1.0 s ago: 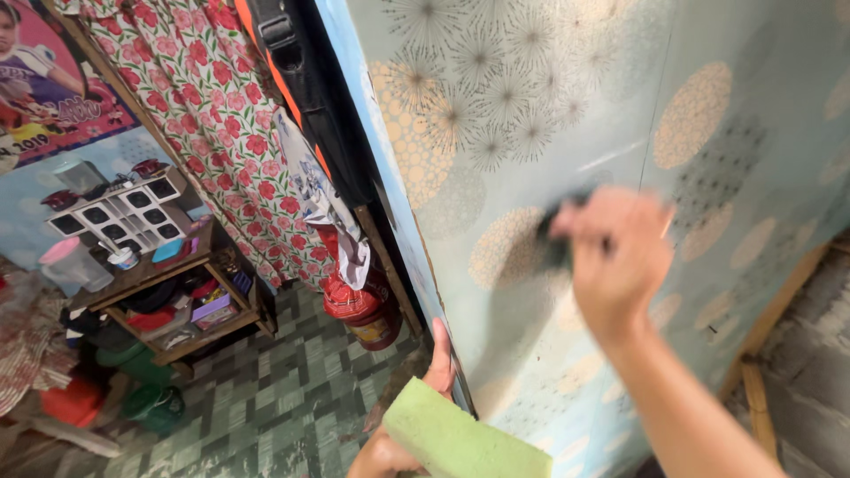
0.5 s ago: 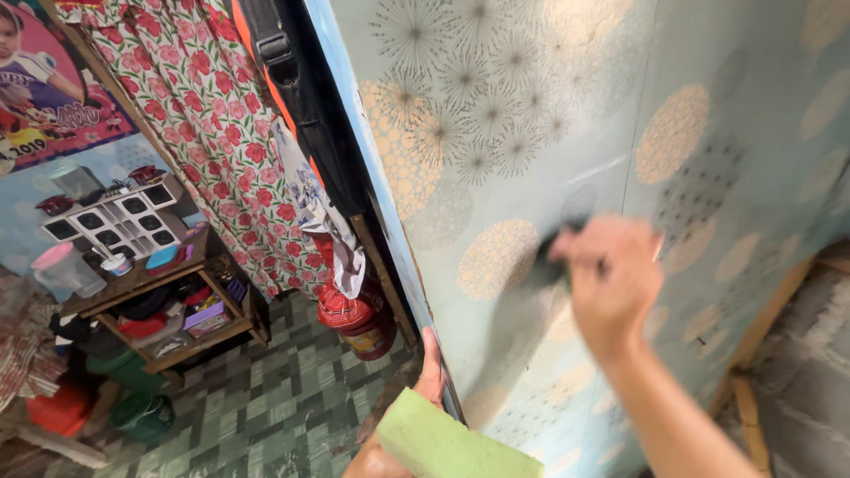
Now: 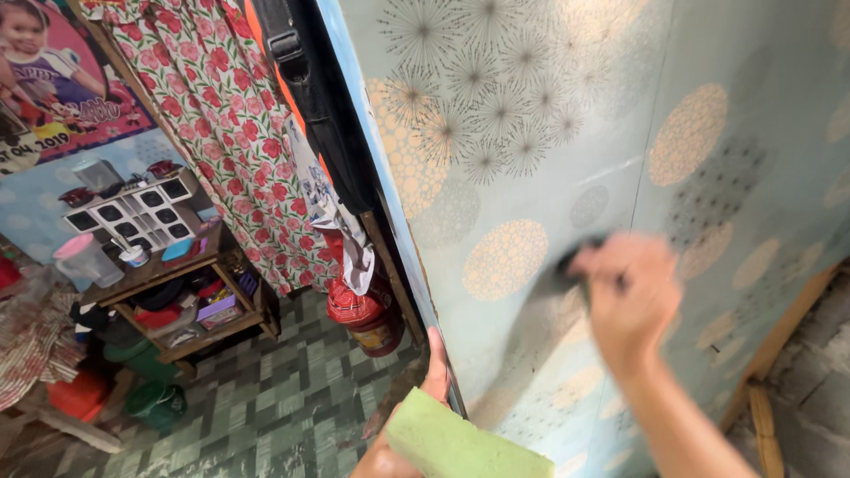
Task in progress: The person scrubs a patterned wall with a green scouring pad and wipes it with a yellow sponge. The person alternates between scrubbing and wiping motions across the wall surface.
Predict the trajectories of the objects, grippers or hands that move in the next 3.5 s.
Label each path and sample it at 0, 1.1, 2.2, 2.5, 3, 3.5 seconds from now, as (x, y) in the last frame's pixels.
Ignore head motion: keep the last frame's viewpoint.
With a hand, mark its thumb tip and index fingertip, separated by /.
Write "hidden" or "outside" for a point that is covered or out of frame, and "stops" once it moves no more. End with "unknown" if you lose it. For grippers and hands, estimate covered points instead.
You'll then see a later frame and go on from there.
dark green scouring pad: (578, 266) (627, 216) (674, 325) (691, 358) (711, 375) (757, 423)
yellow-green sponge: (465, 443) (489, 440) (559, 420) (683, 274) (609, 222) (665, 318)
left hand: (437, 395)/(411, 345) (413, 355)/(447, 337) (564, 448)/(525, 401) (699, 336)/(675, 273) (639, 257)/(678, 192) (673, 342)/(721, 276)
right hand: (584, 249)/(584, 266) (623, 218)/(630, 220) (672, 298)/(652, 301) (709, 302)/(657, 320) (721, 327)/(692, 330) (768, 380)/(724, 385)

